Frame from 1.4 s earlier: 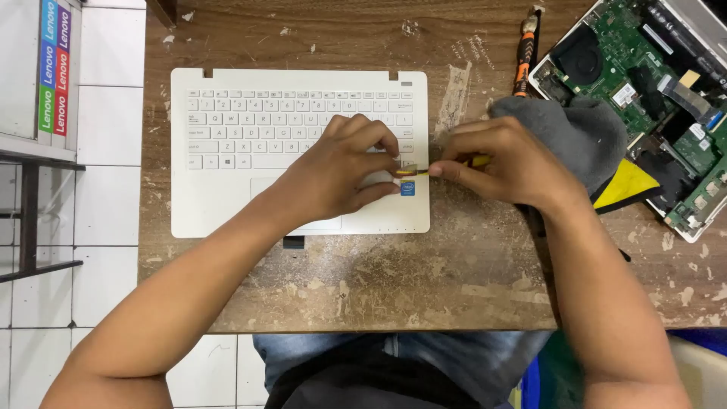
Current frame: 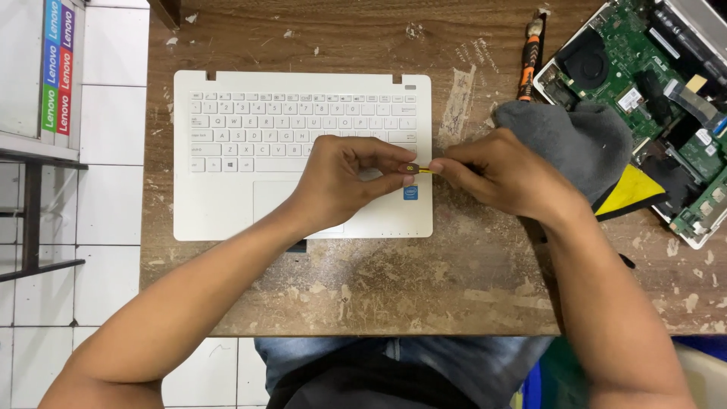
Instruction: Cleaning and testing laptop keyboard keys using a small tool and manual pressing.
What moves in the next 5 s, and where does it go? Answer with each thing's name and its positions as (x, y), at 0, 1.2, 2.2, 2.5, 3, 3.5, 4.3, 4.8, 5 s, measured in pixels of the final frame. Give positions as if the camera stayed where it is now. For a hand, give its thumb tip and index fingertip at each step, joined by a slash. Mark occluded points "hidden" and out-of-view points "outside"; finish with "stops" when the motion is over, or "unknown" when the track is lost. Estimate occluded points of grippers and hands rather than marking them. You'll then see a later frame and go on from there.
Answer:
left hand: (410, 183)/(416, 159) (412, 196)/(417, 167) (410, 182)/(415, 158) (406, 178)/(409, 158) (408, 177)/(403, 159) (408, 177)/(399, 162) (400, 167)/(391, 156) (401, 170)/(394, 154) (405, 176)/(404, 155)
right hand: (435, 161)/(457, 191) (428, 165)/(445, 182) (430, 162)/(444, 180) (430, 160)/(448, 176) (431, 162)/(447, 174) (430, 161)/(446, 174) (437, 155)/(451, 172) (436, 158)/(449, 175) (437, 158)/(449, 177)

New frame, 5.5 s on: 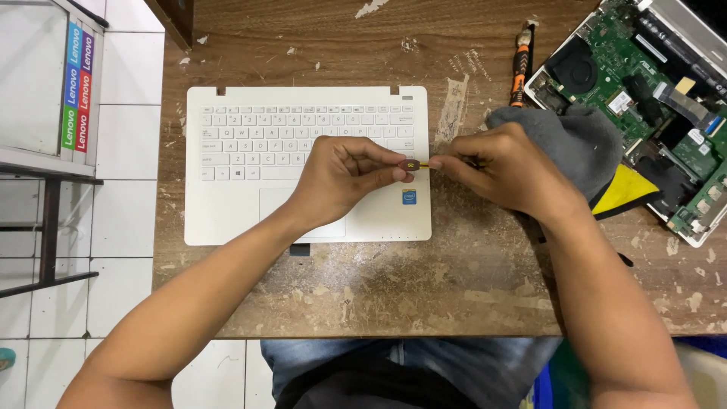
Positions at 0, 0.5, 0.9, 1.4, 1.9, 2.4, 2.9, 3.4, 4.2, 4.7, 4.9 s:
left hand: (402, 178)/(406, 162) (398, 168)/(401, 156) (397, 176)/(403, 149) (401, 179)/(405, 160) (401, 170)/(406, 159) (397, 163)/(404, 154) (396, 163)/(405, 152) (393, 160)/(404, 150) (399, 175)/(407, 151) (401, 170)/(403, 128) (400, 170)/(402, 127)
right hand: (431, 160)/(448, 178) (444, 151)/(452, 163) (426, 161)/(440, 176) (411, 175)/(429, 186) (429, 170)/(452, 182) (427, 160)/(452, 174) (427, 158)/(451, 176) (426, 161)/(452, 175) (425, 157)/(454, 180) (421, 150)/(440, 190) (422, 155)/(442, 197)

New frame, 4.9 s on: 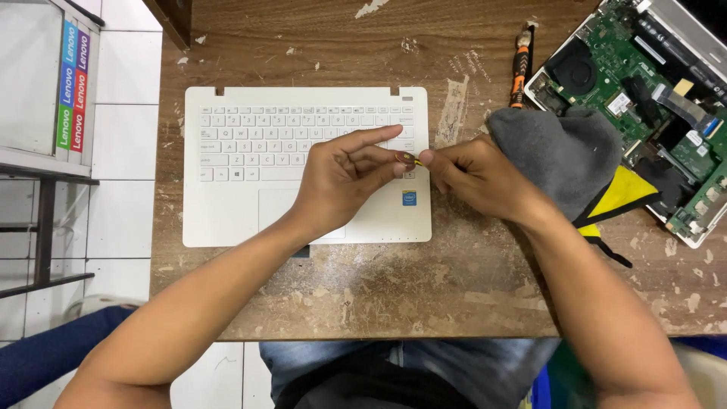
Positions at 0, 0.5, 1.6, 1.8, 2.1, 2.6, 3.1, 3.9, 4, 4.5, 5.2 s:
left hand: (401, 171)/(402, 128) (401, 173)/(400, 133) (395, 168)/(394, 128) (398, 171)/(397, 129) (407, 187)/(412, 138) (398, 177)/(401, 126) stops

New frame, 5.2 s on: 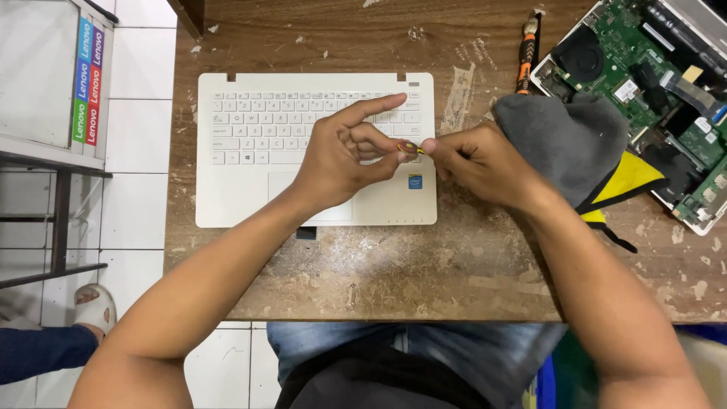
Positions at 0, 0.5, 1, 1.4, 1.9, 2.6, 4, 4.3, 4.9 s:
yellow toothbrush: (421, 151) (424, 149) (421, 153) (419, 156) (430, 149) (430, 147) (415, 159) (434, 116) (448, 160)
small white keycap: (401, 150) (409, 158) (410, 160) (408, 158) (404, 153) (402, 151) (408, 164) (403, 150) (403, 150)
left hand: (402, 160)/(403, 100) (408, 170)/(410, 105) (407, 173)/(409, 102) (404, 171)/(407, 99) (401, 167)/(400, 86) (400, 165)/(398, 81) (405, 176)/(406, 95) (400, 163)/(400, 90) (400, 162)/(408, 112)
right hand: (424, 145)/(444, 182) (426, 143)/(442, 181) (424, 142)/(444, 181) (423, 148)/(444, 185) (433, 143)/(454, 182) (434, 140)/(451, 181) (418, 148)/(442, 188) (442, 120)/(450, 144) (449, 137)/(469, 150)

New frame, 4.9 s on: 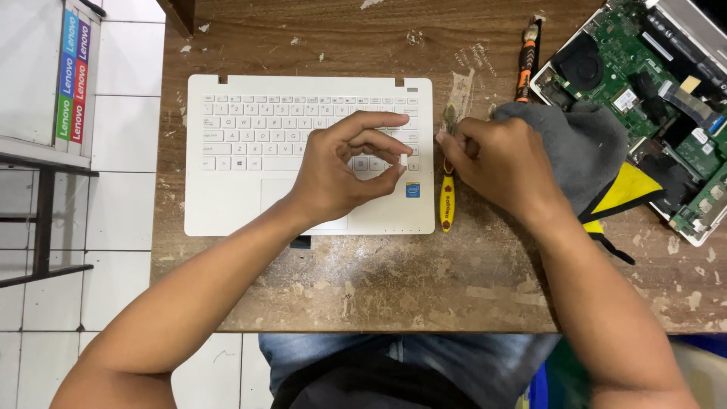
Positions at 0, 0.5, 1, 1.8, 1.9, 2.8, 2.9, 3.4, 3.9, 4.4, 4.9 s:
left hand: (400, 171)/(409, 120) (400, 172)/(416, 137) (404, 170)/(418, 148) (398, 163)/(413, 148) (397, 162)/(414, 149) (397, 166)/(399, 135) (397, 167)/(399, 136) (382, 165)/(395, 173) stops
right hand: (449, 144)/(469, 158) (420, 175)/(412, 171) (417, 165)/(414, 160) (418, 154)/(412, 150) (416, 156)/(411, 153) (410, 171)/(408, 166) (413, 166)/(412, 163) (420, 163)/(421, 161) (420, 168)/(416, 166) stops

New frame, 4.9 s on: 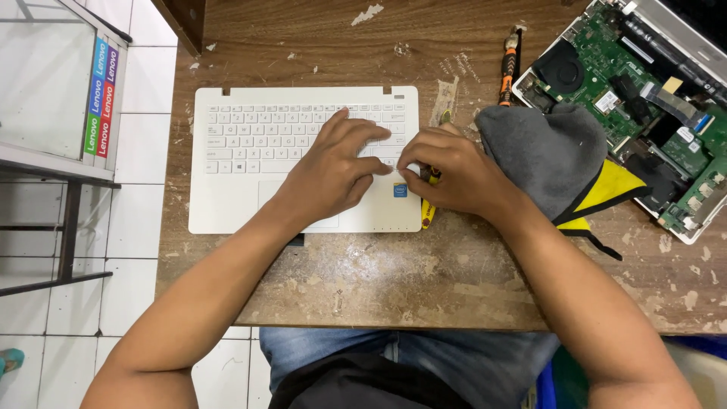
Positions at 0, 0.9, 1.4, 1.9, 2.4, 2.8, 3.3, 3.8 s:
left hand: (368, 171)/(382, 176) (368, 163)/(383, 161) (369, 166)/(380, 168) (369, 177)/(378, 174) (368, 177)/(377, 174) (364, 170)/(377, 165) stops

